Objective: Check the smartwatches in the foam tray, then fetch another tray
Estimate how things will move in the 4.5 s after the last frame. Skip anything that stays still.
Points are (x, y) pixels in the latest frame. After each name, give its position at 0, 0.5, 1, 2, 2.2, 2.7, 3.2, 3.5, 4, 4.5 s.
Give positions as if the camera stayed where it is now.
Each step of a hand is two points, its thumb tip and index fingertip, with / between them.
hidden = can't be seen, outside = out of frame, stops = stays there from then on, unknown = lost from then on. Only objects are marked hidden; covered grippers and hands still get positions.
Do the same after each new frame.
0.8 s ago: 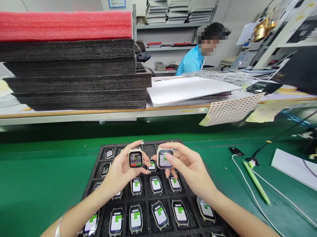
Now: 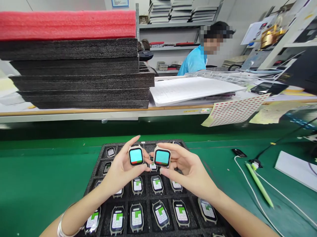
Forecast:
smartwatch with pale case: (136, 155) (136, 148) stops
smartwatch with pale case: (162, 157) (148, 149) stops
smartwatch with pale case: (110, 151) (110, 151) (112, 146) (116, 137) (123, 134) (131, 149) (130, 153) (129, 154) (129, 156) (129, 159)
smartwatch with pale case: hidden hidden (124, 150) (134, 145) (149, 149) (154, 151) (161, 153) (160, 157) (161, 170) (171, 188)
left hand: (147, 163)/(141, 135) (141, 153)/(141, 139) (125, 152)/(129, 145) (118, 145)/(123, 134) (127, 145)/(129, 129) (135, 160)/(137, 142) (134, 147)/(139, 142) (133, 151)/(138, 144) (134, 159)/(138, 144) (134, 157)/(138, 146)
right hand: (161, 169)/(158, 146) (151, 154)/(147, 144) (144, 151)/(140, 143) (132, 149)/(130, 142) (147, 159)/(145, 142) (155, 151)/(150, 139) (166, 146)/(157, 137) (163, 154)/(156, 139) (158, 178)/(155, 150) (173, 202)/(167, 162)

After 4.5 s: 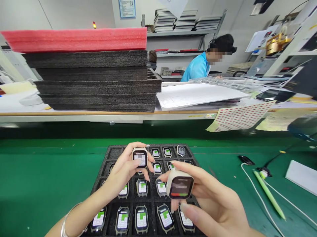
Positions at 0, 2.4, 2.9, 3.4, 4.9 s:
smartwatch with pale case: (140, 159) hidden (125, 165) (149, 161) (140, 158)
smartwatch with pale case: (180, 185) hidden (175, 152) (173, 158) (165, 161)

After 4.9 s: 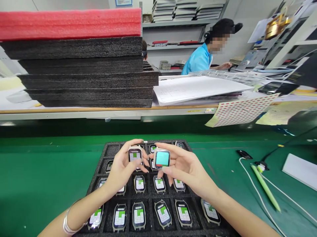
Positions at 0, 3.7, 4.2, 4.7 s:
left hand: (144, 158)/(142, 141) (277, 227)/(304, 222) (278, 229)/(301, 218) outside

